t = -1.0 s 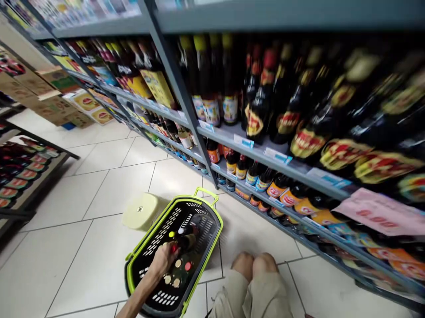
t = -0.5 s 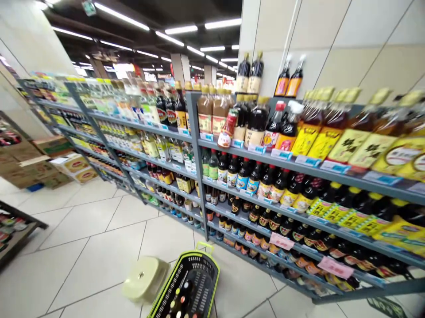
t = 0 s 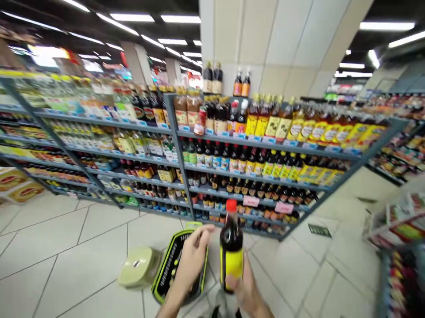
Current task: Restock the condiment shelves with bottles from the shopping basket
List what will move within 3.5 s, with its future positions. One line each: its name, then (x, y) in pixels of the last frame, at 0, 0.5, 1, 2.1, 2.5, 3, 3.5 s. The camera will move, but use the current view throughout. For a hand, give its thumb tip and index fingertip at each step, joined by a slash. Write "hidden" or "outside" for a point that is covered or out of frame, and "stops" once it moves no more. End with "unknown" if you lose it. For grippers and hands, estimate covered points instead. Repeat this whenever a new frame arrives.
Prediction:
dark vinegar bottle with red cap and yellow label: (231, 250) outside outside outside outside outside outside
left hand: (209, 233)/(215, 233) outside unknown
right hand: (226, 284)/(227, 251) outside outside outside outside outside outside

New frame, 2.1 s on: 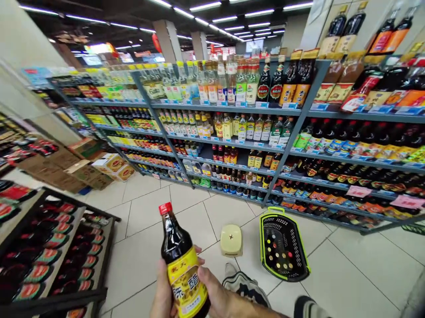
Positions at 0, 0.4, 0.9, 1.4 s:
dark vinegar bottle with red cap and yellow label: (183, 268) (169, 201) (142, 182) (152, 179)
left hand: (165, 253)/(195, 248) (161, 196)/(180, 201) (138, 171)/(155, 177) (148, 167)/(167, 175)
right hand: (205, 264)/(172, 283) (177, 203)/(163, 209) (144, 182)/(138, 190) (152, 179)/(147, 185)

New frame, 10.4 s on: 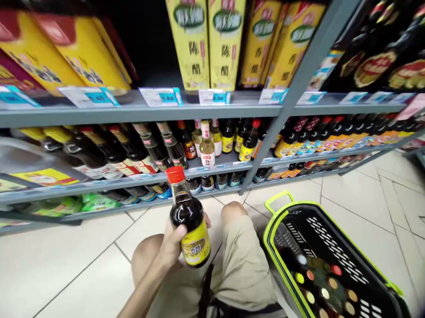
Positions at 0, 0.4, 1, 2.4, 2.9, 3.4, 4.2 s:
dark vinegar bottle with red cap and yellow label: (190, 223) (241, 214) (251, 182) (233, 149) stops
left hand: (182, 228)/(196, 213) (256, 215)/(263, 214) (268, 186)/(260, 170) unknown

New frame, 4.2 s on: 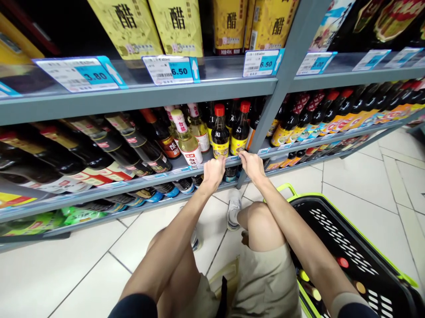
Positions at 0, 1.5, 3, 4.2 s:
left hand: (225, 160)/(223, 160) (222, 155)/(213, 146) stops
right hand: (240, 155)/(238, 155) (246, 128)/(247, 121) (233, 133)/(240, 120) (234, 135)/(242, 119)

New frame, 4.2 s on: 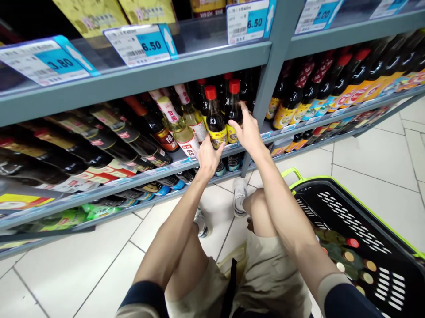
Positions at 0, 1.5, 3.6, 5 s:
dark sauce bottle with white cap and orange label: hidden hidden (241, 164) (308, 161)
left hand: (222, 144)/(211, 134) (225, 189)/(219, 185) (226, 176)/(237, 172) (310, 189)/(302, 168)
right hand: (229, 119)/(237, 100) (307, 235)/(311, 233) (264, 141)/(241, 137) (351, 122)/(310, 125)

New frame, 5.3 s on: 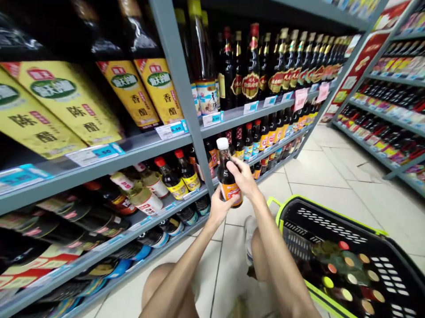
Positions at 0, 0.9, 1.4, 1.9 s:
dark sauce bottle with white cap and orange label: (229, 178) (232, 151) (222, 156) (220, 155)
right hand: (226, 163)/(221, 163) (227, 142)/(232, 137) (216, 150)/(222, 142) (214, 148)/(218, 142)

